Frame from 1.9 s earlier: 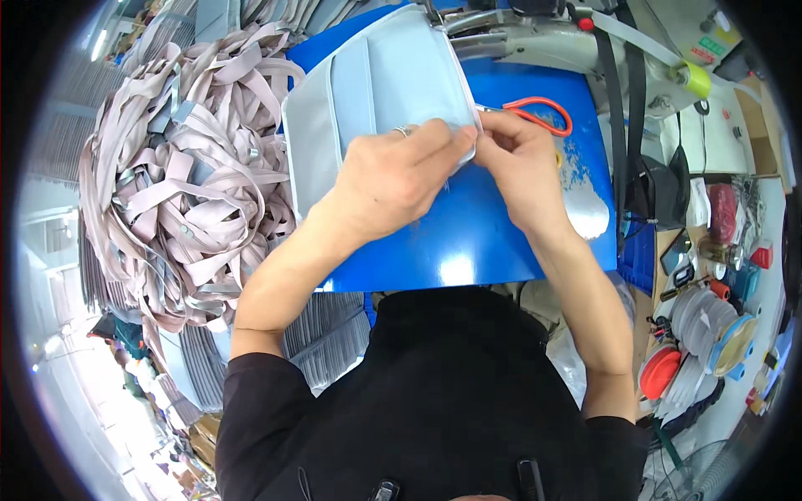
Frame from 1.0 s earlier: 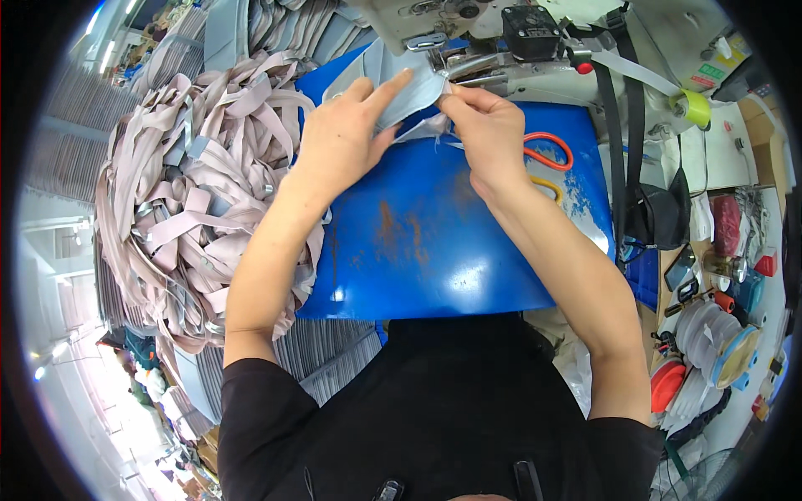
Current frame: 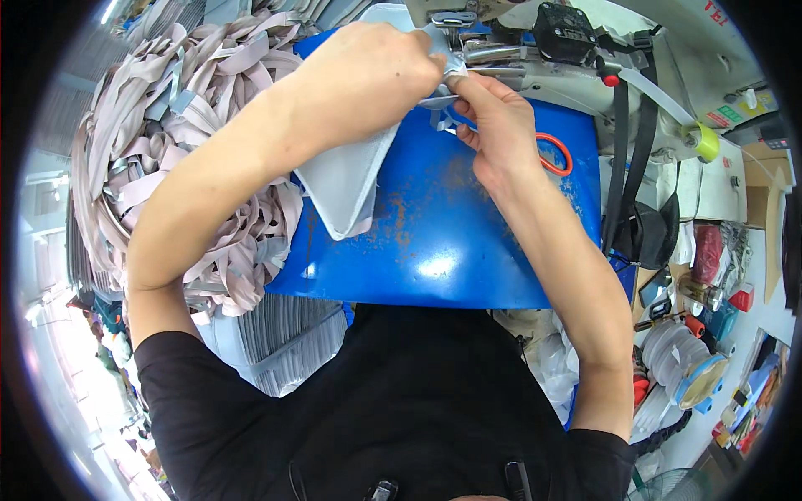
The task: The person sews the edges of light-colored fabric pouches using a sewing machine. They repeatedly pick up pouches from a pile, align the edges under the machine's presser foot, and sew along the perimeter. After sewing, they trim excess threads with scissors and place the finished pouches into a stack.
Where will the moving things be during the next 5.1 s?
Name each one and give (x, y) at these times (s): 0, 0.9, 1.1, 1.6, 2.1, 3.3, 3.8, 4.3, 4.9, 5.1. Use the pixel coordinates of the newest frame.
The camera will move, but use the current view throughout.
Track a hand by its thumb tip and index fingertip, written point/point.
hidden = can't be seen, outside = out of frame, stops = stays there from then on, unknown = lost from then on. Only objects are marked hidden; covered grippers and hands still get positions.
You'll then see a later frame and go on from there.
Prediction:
pink and gray pouch with mesh pocket: (353, 163) (412, 196) (422, 190) (414, 194) (414, 150) (378, 136) (365, 72) (370, 63) (351, 115) (356, 114)
red and yellow handled scissors: (546, 154) (546, 154) (546, 154) (546, 154) (546, 154) (546, 154) (546, 154) (546, 154) (546, 154) (490, 169)
left hand: (405, 79)/(438, 57) (456, 93)/(450, 77) (456, 86)/(457, 70) (434, 131)/(469, 96) (384, 94)/(395, 52) (299, 121)/(290, 82) (294, 39)/(280, 14) (311, 55)/(321, 46) (313, 140)/(302, 125) (320, 138)/(308, 122)
right hand: (451, 79)/(451, 77) (462, 78)/(451, 78) (467, 96)/(461, 91) (479, 124)/(459, 106) (471, 82)/(451, 74) (472, 136)/(455, 120) (481, 104)/(471, 88) unknown

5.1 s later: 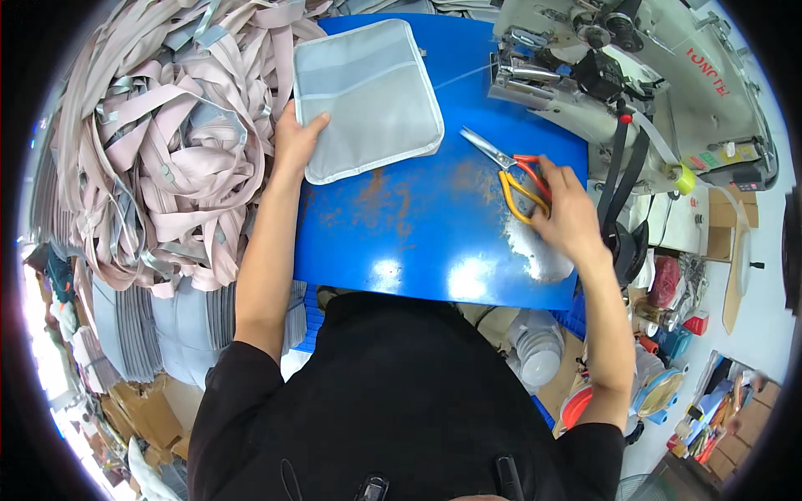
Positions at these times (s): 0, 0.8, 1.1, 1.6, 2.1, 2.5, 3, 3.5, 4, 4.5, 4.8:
pink and gray pouch with mesh pocket: (366, 101) (342, 101) (381, 221) (392, 222) (414, 223) (404, 225) (403, 238) (403, 238) (403, 238) (400, 183) (413, 209)
light blue fabric panel: hidden hidden hidden hidden hidden (108, 308) hidden (413, 279) (395, 263) (397, 259) (394, 275)
red and yellow handled scissors: (514, 172) (523, 177) (541, 194) stops
left hand: (328, 116)/(318, 99) (322, 121)/(316, 101) (365, 284)/(385, 242) (412, 204)/(401, 150) (280, 269)/(277, 258) (118, 306)/(104, 304) (71, 364)/(60, 357) (358, 224)/(365, 158) (335, 177)/(326, 179) (341, 192)/(334, 182) (346, 229)/(328, 218)
right hand: (541, 211)/(544, 158) (516, 195)/(525, 161) (550, 211)/(552, 185) (434, 158)/(451, 161) (461, 162)/(470, 160) (457, 162)/(467, 158) (471, 135)/(465, 125) (455, 240)/(447, 236) (427, 203)/(442, 198) (451, 207)/(455, 197) (470, 237)/(482, 226)

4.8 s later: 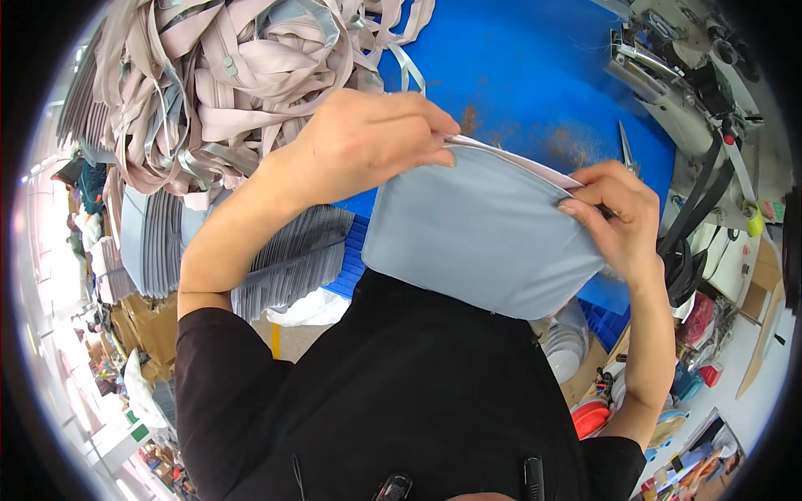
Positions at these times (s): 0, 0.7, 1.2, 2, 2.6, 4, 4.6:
pink and gray pouch with mesh pocket: (514, 160) (521, 159) hidden hidden hidden (594, 135) (522, 57)
light blue fabric panel: (479, 228) (493, 225) (527, 119) (537, 82) (545, 71) (578, 23) (557, 15)
left hand: (439, 162)/(422, 143) (451, 147)/(435, 133) (591, 18)/outside (606, 3)/(618, 3) (624, 10)/(628, 4) (610, 103)/(623, 103) (583, 116)/(594, 68)
right hand: (564, 208)/(578, 200) (578, 210)/(607, 215) (611, 149)/(601, 146) (618, 98)/(598, 95) (627, 82)/(607, 79) (601, 102)/(593, 99) (613, 56)/(605, 55)

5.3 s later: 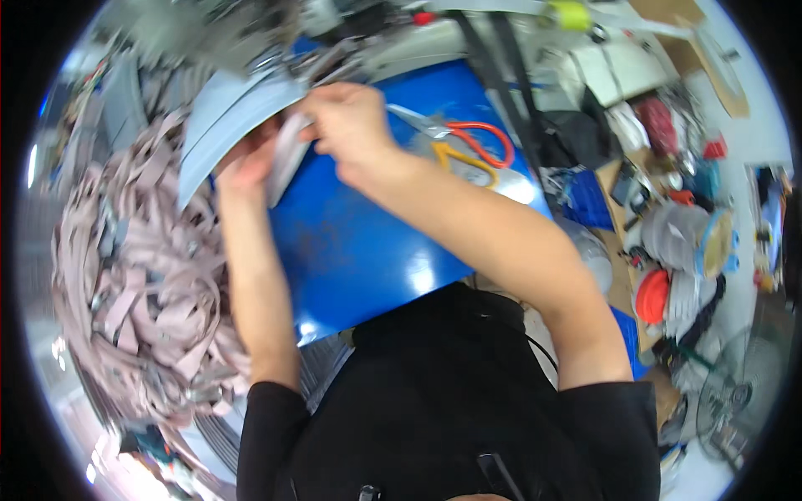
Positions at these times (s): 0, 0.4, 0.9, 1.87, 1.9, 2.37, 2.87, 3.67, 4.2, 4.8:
pink and gray pouch with mesh pocket: (283, 153) (280, 154) (287, 192) (321, 188) (322, 189) (345, 205) (354, 143) (297, 142) (276, 197) (264, 205)
light blue fabric panel: (232, 110) (233, 127) (204, 137) (205, 147) (205, 146) (239, 167) (263, 167) (239, 132) (263, 113) (273, 92)
left hand: (225, 109)/(236, 97) (276, 194)/(272, 187) (270, 148)/(288, 100) (275, 158)/(287, 107) (279, 159)/(289, 108) (317, 149)/(310, 107) (349, 195)/(350, 148) (304, 165)/(297, 131) (248, 149)/(281, 91) (243, 136)/(264, 101)
right hand: (297, 106)/(300, 105) (304, 99)/(303, 105) (311, 118)/(308, 112) (321, 119)/(314, 102) (323, 121)/(315, 104) (342, 145)/(329, 123) (359, 162)/(347, 154) (303, 100)/(308, 99) (315, 126)/(305, 110) (311, 105)/(310, 99)

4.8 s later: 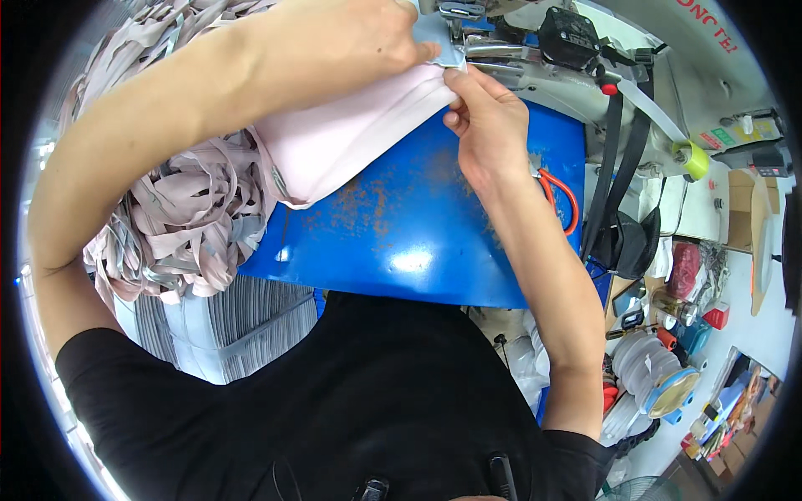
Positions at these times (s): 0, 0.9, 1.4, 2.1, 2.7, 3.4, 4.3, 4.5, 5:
pink and gray pouch with mesh pocket: (345, 135) hidden hidden (421, 96) (355, 105) (380, 192) (457, 166) (447, 174) (433, 97)
light blue fabric panel: (426, 38) (375, 133) (379, 110) (401, 32) (407, 42) (301, 56) (370, 96) (344, 96) (333, 49)
left hand: (379, 58)/(416, 40) (465, 163)/(474, 119) (435, 200)/(471, 183) (398, 68)/(454, 47) (348, 53)/(420, 56) (410, 101)/(432, 67) (419, 178)/(454, 144) (434, 153)/(465, 133) (430, 78)/(458, 58)
right hand: (448, 73)/(445, 66) (461, 210)/(460, 183) (464, 177)/(452, 161) (451, 68)/(447, 64) (445, 94)/(452, 75) (452, 74)/(451, 66) (459, 166)/(452, 151) (460, 148)/(451, 133) (452, 77)/(446, 70)

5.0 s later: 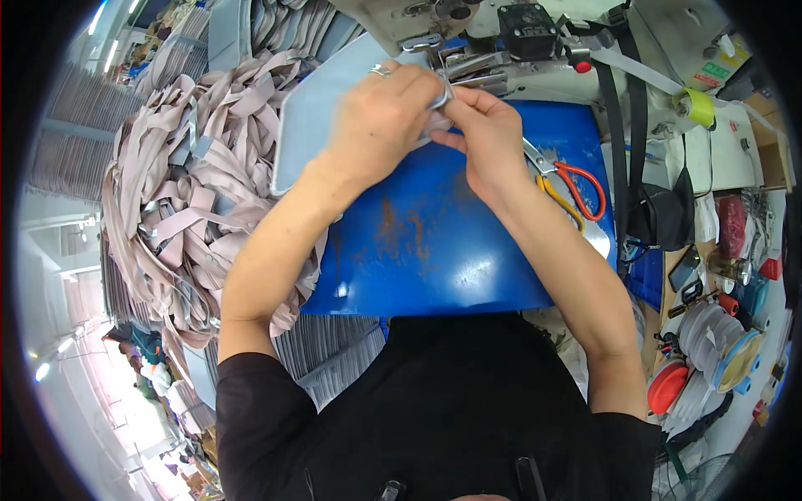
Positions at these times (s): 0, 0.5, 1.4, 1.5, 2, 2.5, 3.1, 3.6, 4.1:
pink and gray pouch with mesh pocket: (432, 125) (397, 135) (356, 229) (363, 239) (476, 218) (489, 221) hidden hidden hidden
light blue fabric panel: (332, 106) (373, 88) (316, 147) (321, 138) (396, 182) (402, 182) (388, 160) (391, 162) (380, 156)
left hand: (424, 109)/(440, 85) (382, 122)/(426, 93) (408, 106)/(426, 81) (414, 109)/(430, 85) (450, 107)/(442, 85) (340, 184)/(336, 164) (315, 152)/(313, 134) (316, 184)/(313, 159) (327, 203)/(315, 176)
right hand: (444, 101)/(438, 96) (433, 115)/(440, 93) (440, 93)/(441, 94) (440, 92)/(439, 93) (455, 96)/(450, 93) (459, 153)/(454, 133) (468, 120)/(453, 119) (506, 119)/(507, 128) (476, 160)/(460, 137)

